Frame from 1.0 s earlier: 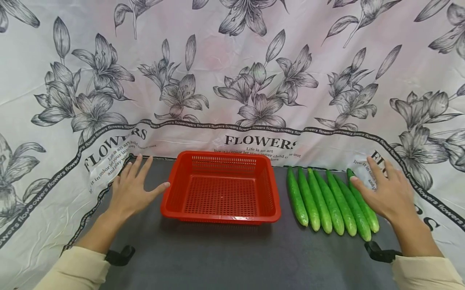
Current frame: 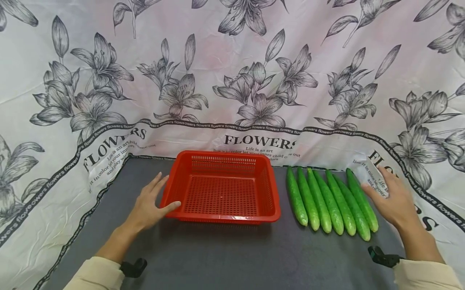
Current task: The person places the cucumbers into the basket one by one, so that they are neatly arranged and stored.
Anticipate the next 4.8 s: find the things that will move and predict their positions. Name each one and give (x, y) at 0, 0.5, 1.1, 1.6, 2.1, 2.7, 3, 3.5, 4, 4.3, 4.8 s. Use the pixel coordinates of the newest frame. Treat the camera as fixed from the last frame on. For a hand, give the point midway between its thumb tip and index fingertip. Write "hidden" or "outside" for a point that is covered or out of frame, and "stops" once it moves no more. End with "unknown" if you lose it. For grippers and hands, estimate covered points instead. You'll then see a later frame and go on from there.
green cucumber: (363, 200) (363, 200) (363, 200) (363, 200) (363, 200) (362, 198) (362, 198) (365, 196) (361, 190) (356, 184) (345, 177)
left hand: (178, 189) (182, 196) stops
right hand: (375, 174) (378, 179) (381, 186) (381, 193) (378, 199) (373, 205) (373, 209) (379, 210) (381, 202) (378, 197) (367, 188)

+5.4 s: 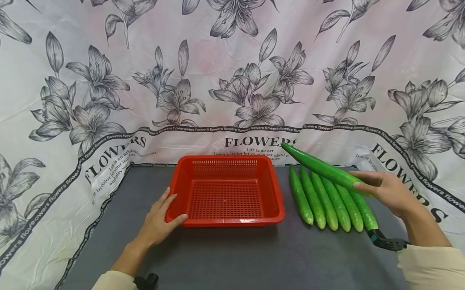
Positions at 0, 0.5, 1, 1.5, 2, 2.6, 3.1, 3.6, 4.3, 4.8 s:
green cucumber: (325, 170) (301, 171) (279, 176) (256, 184) (239, 192) (227, 202) (221, 209) (224, 214) stops
right hand: (355, 178) (332, 177) (308, 180) (284, 186) (269, 190) (255, 198) (248, 205) (246, 210) (247, 213) (244, 206)

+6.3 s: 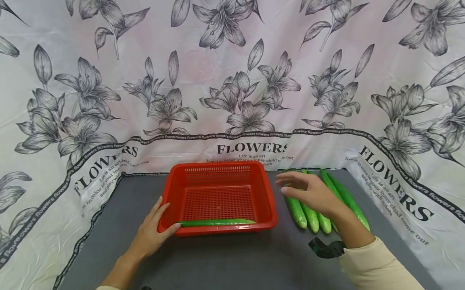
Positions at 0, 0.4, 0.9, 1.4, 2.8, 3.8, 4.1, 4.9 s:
right hand: (282, 183) (303, 183) (329, 181) (347, 180) (359, 196) (355, 204) (357, 205) (362, 203)

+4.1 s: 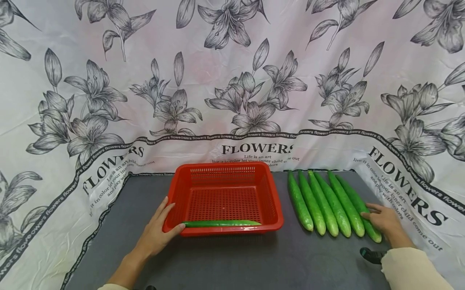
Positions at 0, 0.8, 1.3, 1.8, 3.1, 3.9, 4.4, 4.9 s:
green cucumber: (360, 208) (364, 206) (360, 200) (351, 192) (304, 181) (259, 184) (238, 191) (227, 199)
right hand: (366, 207) (371, 206) (369, 202) (360, 193) (315, 183) (272, 186) (251, 190) (241, 197)

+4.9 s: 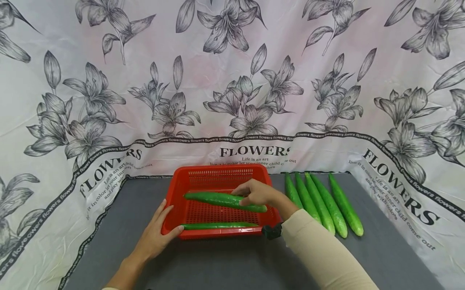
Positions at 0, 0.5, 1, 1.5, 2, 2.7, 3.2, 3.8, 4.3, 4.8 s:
green cucumber: (226, 201) (223, 210) (223, 216) stops
right hand: (239, 198) (234, 205) (235, 211) (237, 213) (235, 210) (243, 193) (265, 178) (310, 166) (340, 167) (350, 173)

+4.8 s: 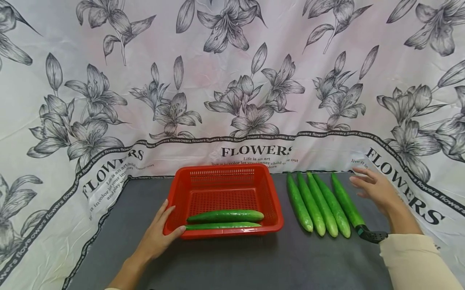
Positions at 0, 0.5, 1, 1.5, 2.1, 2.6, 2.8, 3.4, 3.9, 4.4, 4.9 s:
green cucumber: (347, 204) (347, 204) (347, 204) (347, 204) (346, 203) (349, 203) (349, 199) (347, 193) (337, 183) (317, 174) (291, 168)
right hand: (353, 172) (356, 183) (355, 192) (351, 195) (349, 199) (354, 200) (354, 197) (353, 191) (343, 181) (326, 174) (302, 170)

